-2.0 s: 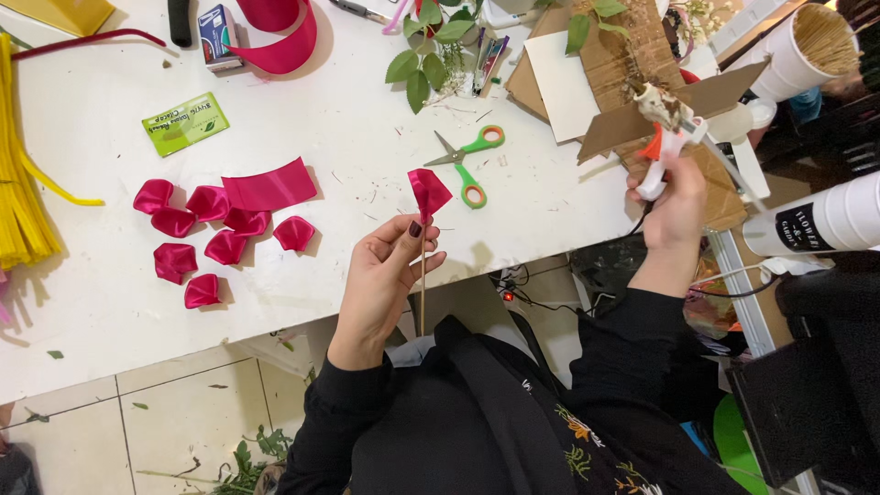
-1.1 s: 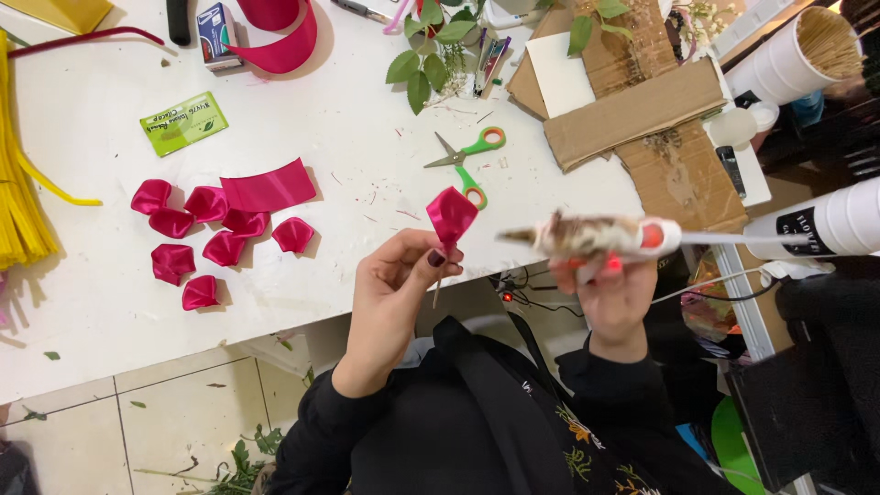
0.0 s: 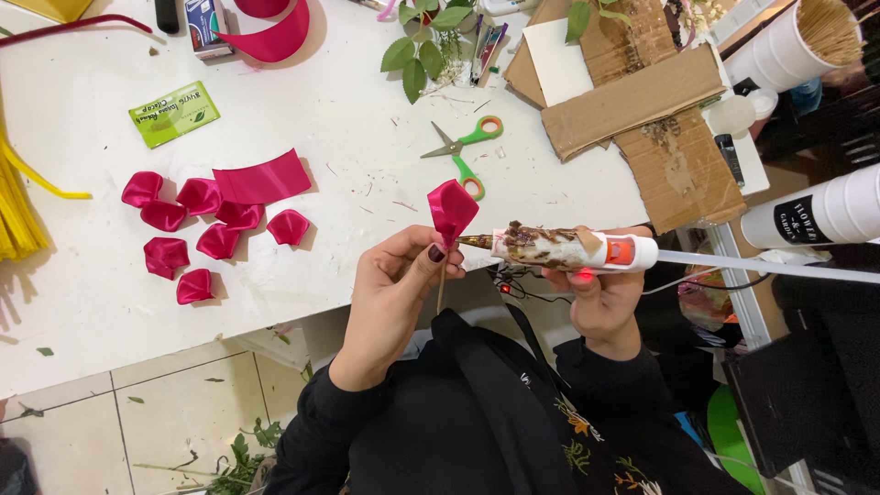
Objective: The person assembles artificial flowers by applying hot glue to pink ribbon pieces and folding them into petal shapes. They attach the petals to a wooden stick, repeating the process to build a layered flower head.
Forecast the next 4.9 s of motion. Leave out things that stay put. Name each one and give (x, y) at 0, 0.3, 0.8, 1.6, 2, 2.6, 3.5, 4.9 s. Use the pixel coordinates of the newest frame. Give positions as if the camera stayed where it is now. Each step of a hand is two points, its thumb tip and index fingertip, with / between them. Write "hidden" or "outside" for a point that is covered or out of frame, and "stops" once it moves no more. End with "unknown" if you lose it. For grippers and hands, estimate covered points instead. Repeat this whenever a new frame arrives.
white hot glue gun: (577, 249) (581, 247) (585, 245) (633, 109) (629, 114) (627, 121) stops
pink ribbon bud on wooden stick: (451, 219) (450, 220) (449, 225) (413, 232) (390, 207) (413, 185) (416, 216) (427, 263)
left hand: (440, 244)/(453, 249) (441, 244)/(454, 249) (446, 248)/(457, 254) (426, 255)/(443, 232) (405, 232)/(414, 211) (410, 221)/(405, 193) (423, 238)/(424, 226) (439, 286)/(443, 276)
right hand: (608, 253)/(597, 207) (612, 254)/(600, 209) (613, 246)/(604, 205) (619, 114)/(643, 122) (610, 122)/(616, 132) (449, 230)/(446, 228) (443, 257)/(440, 260) (452, 313)/(455, 321)

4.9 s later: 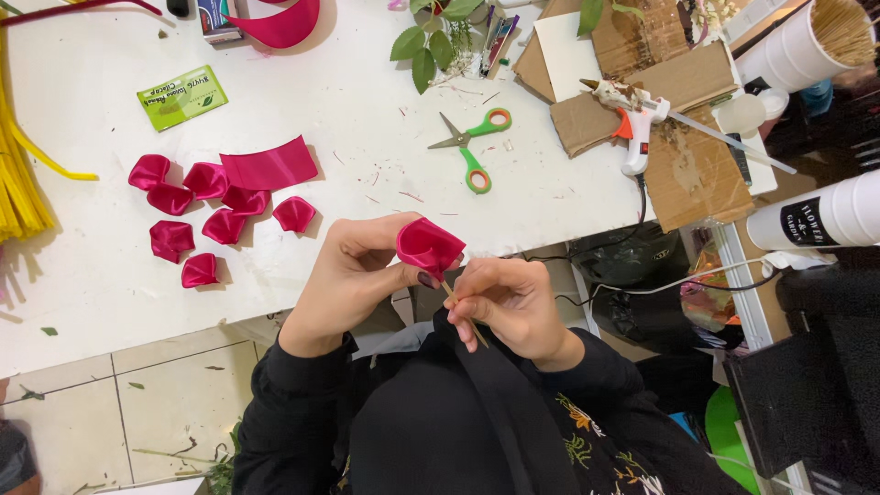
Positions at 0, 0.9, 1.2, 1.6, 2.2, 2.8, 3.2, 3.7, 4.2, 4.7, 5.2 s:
pink ribbon bud on wooden stick: (432, 253) (426, 276) (421, 275) (420, 266) (419, 270) (418, 286) (413, 301) (413, 306) (411, 308) (407, 307) (406, 296)
left hand: (443, 275)/(448, 266) (443, 298)/(446, 295) (428, 286)/(445, 278) (427, 267)/(434, 269) (426, 284)/(436, 269) (434, 292)/(444, 285) (427, 308)/(439, 307) (429, 311)/(442, 309) (430, 312)/(442, 309) (422, 310)/(437, 309) (432, 306)/(436, 306)
right hand: (456, 304)/(458, 311) (459, 328)/(462, 336) (461, 323)/(457, 324) (458, 313)/(458, 313) (457, 311)/(456, 309) (461, 330)/(458, 332) (464, 341)/(457, 346) (467, 344)/(459, 348) (468, 345)/(460, 353) (466, 345)/(458, 350) (468, 348)/(447, 291)

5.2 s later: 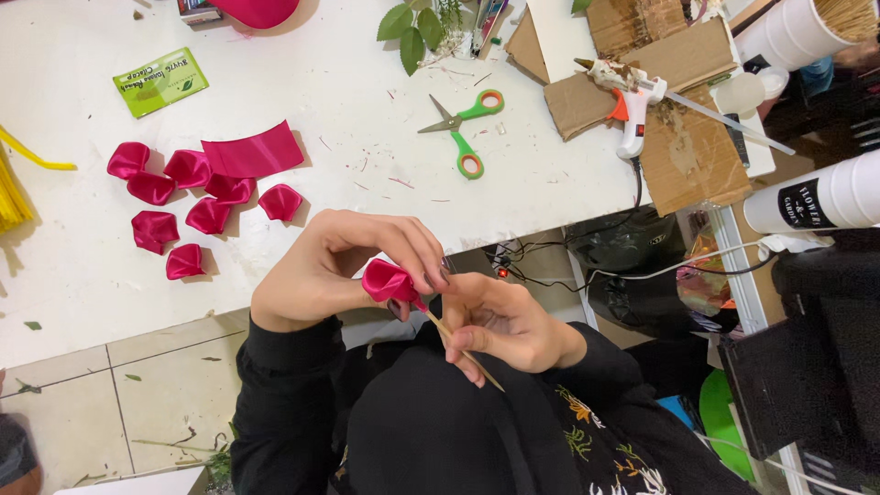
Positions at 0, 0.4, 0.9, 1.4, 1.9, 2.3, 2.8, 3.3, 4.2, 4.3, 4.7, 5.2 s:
pink ribbon bud on wooden stick: (393, 286) (392, 295) (391, 290) (393, 281) (407, 249) (404, 247) (405, 235) (409, 226) (351, 211) (352, 209) (357, 202) (382, 194)
left hand: (418, 297)/(423, 296) (413, 306)/(423, 309) (412, 296)/(422, 305) (416, 287)/(424, 295) (426, 267)/(437, 246) (415, 267)/(432, 253) (429, 249)/(440, 243) (430, 237)/(445, 231) (361, 235)/(382, 226) (362, 235)/(384, 223) (367, 224)/(388, 214) (399, 210)/(410, 203)
right hand: (459, 338)/(437, 280) (459, 347)/(434, 299) (457, 345)/(431, 301) (458, 338)/(425, 296) (464, 312)/(436, 263) (464, 311)/(438, 260) (456, 289)/(455, 242) (443, 244)/(447, 226) (598, 126)/(585, 154) (570, 115)/(562, 147) (527, 130)/(545, 59) (418, 238)/(413, 205)

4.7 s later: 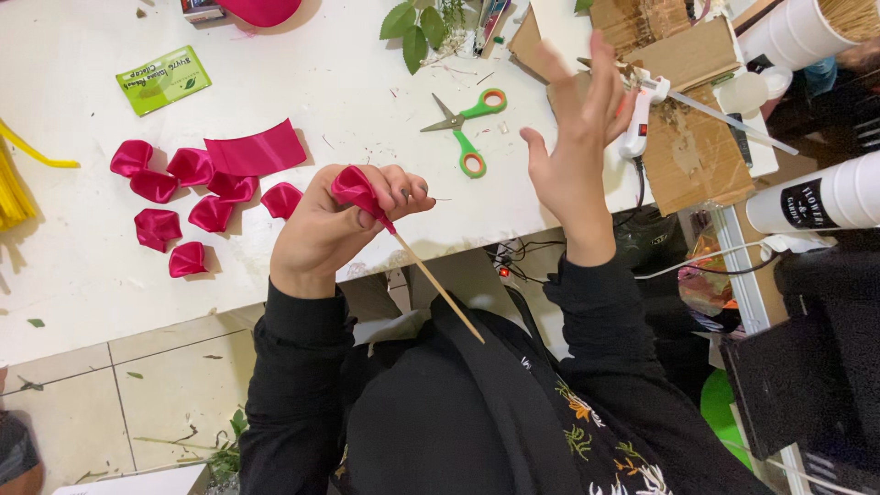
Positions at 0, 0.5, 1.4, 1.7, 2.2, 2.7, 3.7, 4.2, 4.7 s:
pink ribbon bud on wooden stick: (362, 197) (386, 189) (367, 165) (377, 163) (382, 168) (385, 169) (386, 172) (354, 177) (289, 209)
flat metal cutter blade: hidden hidden hidden hidden hidden hidden hidden (657, 231) (389, 87)
left hand: (371, 219)/(392, 209) (403, 205)/(414, 198) (380, 181)/(390, 165) (389, 178)/(399, 158) (394, 182)/(404, 165) (395, 184)/(406, 169) (396, 187)/(407, 171) (360, 193)/(373, 175) (305, 220)/(315, 205)
right hand: (531, 127)/(549, 56) (421, 234)/(417, 201) (711, 153)/(750, 151) (723, 204)/(713, 206) (668, 173)/(703, 141) (644, 220)/(657, 216) (648, 207)/(640, 197) (668, 245)/(673, 237) (435, 71)/(438, 54)

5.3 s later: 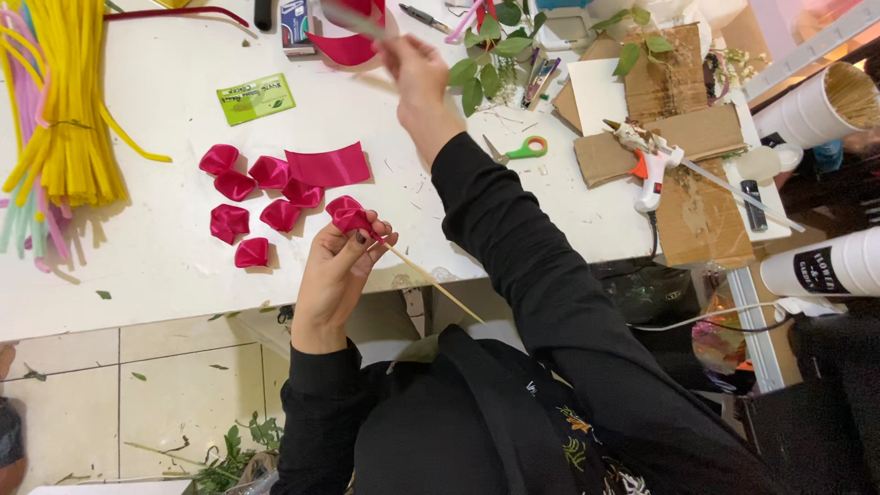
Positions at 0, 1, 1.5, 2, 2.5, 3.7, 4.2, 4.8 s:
pink ribbon bud on wooden stick: (353, 219) (368, 199) (405, 201) (438, 220) (483, 275) (492, 249) stops
flat metal cutter blade: (353, 19) (415, 28) hidden hidden hidden hidden hidden hidden
left hand: (365, 234)/(375, 219) (381, 207)/(387, 190) (411, 214)/(424, 196) (447, 238)/(461, 234) (465, 267)/(482, 266) (473, 271)/(484, 255) (477, 266)/(481, 245) (469, 266)/(482, 249)
right hand: (392, 42)/(407, 38) (427, 232)/(420, 225) (435, 261)/(438, 244) (448, 257)/(448, 252) (490, 285)/(494, 239) (483, 256)/(499, 254) (479, 245)/(495, 245) (489, 261)/(498, 247)

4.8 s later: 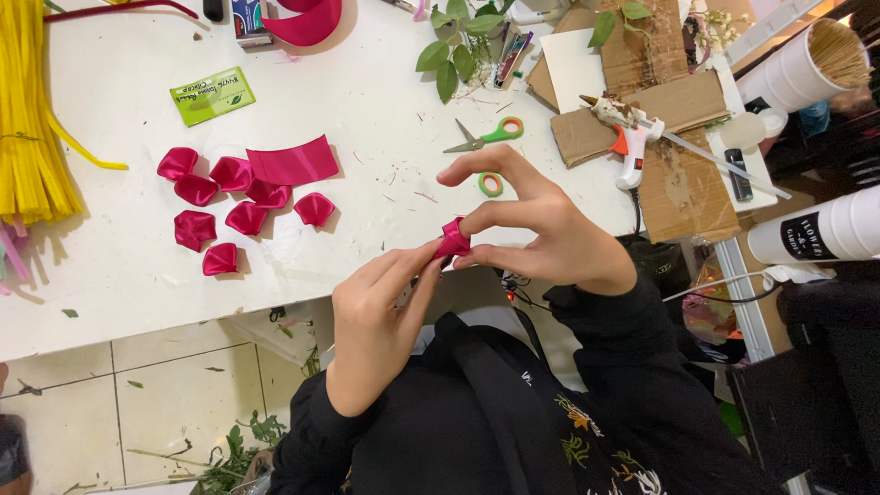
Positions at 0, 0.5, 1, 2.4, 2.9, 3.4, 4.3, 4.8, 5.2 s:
pink ribbon bud on wooden stick: (454, 239) (454, 239) (446, 230) (442, 219) (437, 222) (417, 214) stops
left hand: (435, 263)/(447, 244) (433, 259)/(440, 241) (434, 254)/(439, 238) (437, 252)/(449, 239) (433, 248)/(442, 235) (420, 235)/(417, 224) (418, 230)/(408, 220) (427, 231)/(412, 224) (420, 231)/(408, 222)
right hand: (453, 257)/(460, 243) (459, 235)/(456, 238) (443, 251)/(453, 240) (432, 230)/(427, 229) (478, 171)/(492, 167) (457, 218)/(487, 195) (580, 168)/(574, 170) (441, 237)/(466, 190) (498, 202)/(498, 204)

